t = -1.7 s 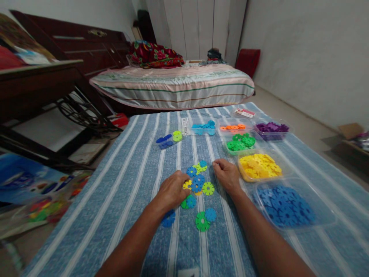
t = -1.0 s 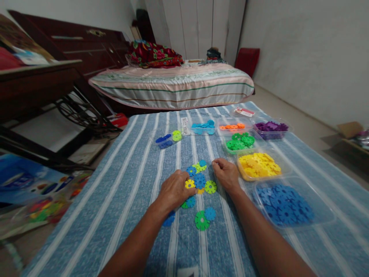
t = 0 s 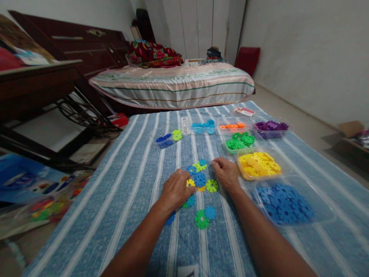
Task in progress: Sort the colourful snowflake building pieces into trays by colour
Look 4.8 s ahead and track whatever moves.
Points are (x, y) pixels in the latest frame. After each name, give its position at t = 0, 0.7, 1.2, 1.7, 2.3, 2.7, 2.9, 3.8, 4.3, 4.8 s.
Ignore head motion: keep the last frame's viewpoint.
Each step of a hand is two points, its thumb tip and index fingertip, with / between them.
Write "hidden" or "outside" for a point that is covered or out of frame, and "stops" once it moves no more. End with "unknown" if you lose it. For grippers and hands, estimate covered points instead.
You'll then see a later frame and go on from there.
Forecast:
large yellow snowflake piece: (201, 189) (201, 189) (201, 189) (201, 189) (209, 187) (210, 187) (210, 187) (197, 186) (192, 187) (191, 187)
left hand: (193, 187)/(189, 183) (204, 186)/(193, 180) (198, 185)/(191, 183) (195, 184)/(192, 182) (202, 185)/(194, 182) (199, 185)/(193, 182) (196, 185)/(192, 183) (197, 188)/(197, 185) (189, 187)/(191, 187) (192, 189)/(191, 186)

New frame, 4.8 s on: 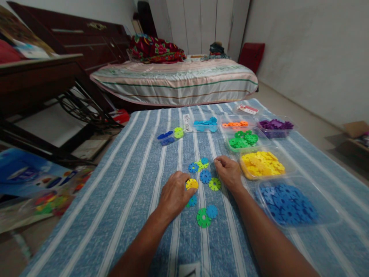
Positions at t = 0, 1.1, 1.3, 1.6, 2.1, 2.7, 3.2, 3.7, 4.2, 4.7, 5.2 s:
large yellow snowflake piece: (193, 185) (233, 164) hidden hidden hidden hidden hidden hidden hidden hidden hidden
left hand: (193, 187)/(192, 184) (234, 164)/(234, 161) (244, 153)/(242, 153) (202, 161)/(202, 163) (203, 180)/(204, 175) (201, 181)/(201, 179) (200, 177)/(199, 178) (200, 175)/(199, 174) (205, 177)/(207, 174) (204, 179)/(211, 176) (216, 179)/(220, 182)

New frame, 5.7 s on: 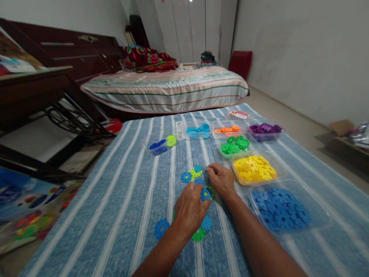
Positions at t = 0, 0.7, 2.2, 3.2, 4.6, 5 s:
left hand: (206, 199)/(204, 192) (206, 192)/(203, 191) (200, 185)/(197, 183) (226, 188)/(227, 187) (188, 176)/(184, 175) (189, 178)/(185, 176)

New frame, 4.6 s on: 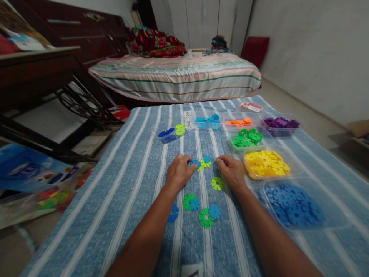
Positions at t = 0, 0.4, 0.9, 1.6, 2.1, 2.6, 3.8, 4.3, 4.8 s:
blue snowflake piece: (195, 165) (195, 164) (196, 167) (219, 178) (220, 180) (221, 179) (220, 181) (224, 183) (226, 183)
left hand: (195, 165)/(192, 163) (197, 167)/(193, 165) (194, 166)/(191, 167) (218, 175)/(214, 175) (220, 175)/(216, 177) (220, 173)/(220, 175) (219, 179)/(219, 178) (223, 178)/(222, 181) (226, 178)/(224, 179)

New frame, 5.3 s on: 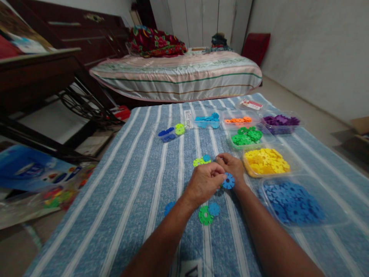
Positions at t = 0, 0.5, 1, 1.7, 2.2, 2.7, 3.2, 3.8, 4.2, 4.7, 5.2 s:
small light blue snowflake piece: (194, 203) (194, 203) (194, 203) (194, 203) (194, 203) (194, 203) (194, 203) (194, 203) (194, 203) (193, 203) (187, 194)
left hand: (226, 177)/(225, 179) (224, 179)/(224, 179) (224, 179)/(224, 181) (222, 175)/(222, 177) (227, 172)/(229, 174) (251, 182)/(256, 183) (196, 167)/(196, 167) (188, 170)/(188, 172) (191, 198)/(191, 198) (193, 208)/(194, 209) (189, 196)/(187, 203)

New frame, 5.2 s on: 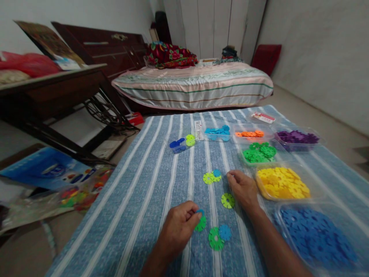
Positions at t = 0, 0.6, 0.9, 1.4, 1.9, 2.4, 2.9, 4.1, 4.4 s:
blue snowflake piece: (182, 227) (182, 227) (182, 227) (181, 229) (186, 219) hidden hidden hidden hidden
small light blue snowflake piece: (225, 232) (225, 232) (225, 232) (225, 232) (225, 232) (225, 232) (225, 232) (215, 200) (215, 145)
left hand: (201, 214)/(199, 221) (217, 133)/(213, 130) (212, 154)/(212, 154) (180, 228)/(178, 223) (189, 223)/(187, 229) (299, 248)/(302, 242) (219, 225)/(221, 224) (217, 199)/(210, 204) (217, 142)/(212, 146)

